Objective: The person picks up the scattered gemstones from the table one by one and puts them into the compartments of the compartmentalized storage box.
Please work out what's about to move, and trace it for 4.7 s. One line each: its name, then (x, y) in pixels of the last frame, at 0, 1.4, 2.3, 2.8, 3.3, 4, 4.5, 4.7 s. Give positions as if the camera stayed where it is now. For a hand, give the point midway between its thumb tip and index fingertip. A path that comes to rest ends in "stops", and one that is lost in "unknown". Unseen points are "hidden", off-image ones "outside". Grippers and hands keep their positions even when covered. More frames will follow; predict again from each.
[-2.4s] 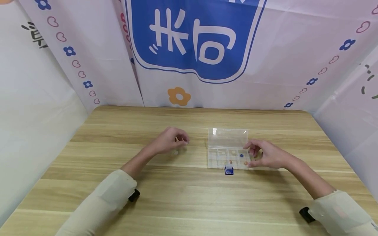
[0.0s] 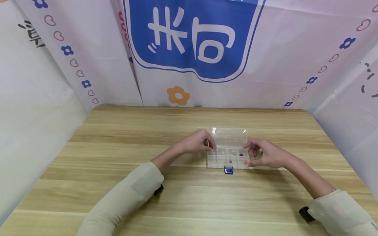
small pale translucent gemstone: (175, 153) (175, 153) (175, 153) (178, 154) (182, 152) (189, 151) (193, 150) (195, 151)
left hand: (209, 150) (177, 150) (171, 154) (174, 153) (177, 153) (183, 152) (188, 151) (189, 151)

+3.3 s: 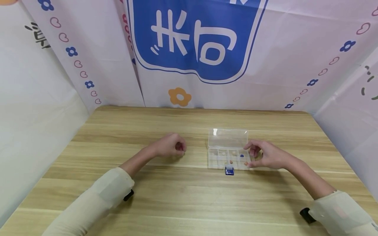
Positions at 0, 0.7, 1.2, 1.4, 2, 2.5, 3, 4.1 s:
small pale translucent gemstone: (184, 153) (191, 152) (195, 150) (196, 151) (203, 152) (209, 153) (214, 156) (213, 161)
left hand: (179, 154) (185, 152) (189, 151) (191, 151) (197, 152) (204, 154) (208, 156) (194, 151)

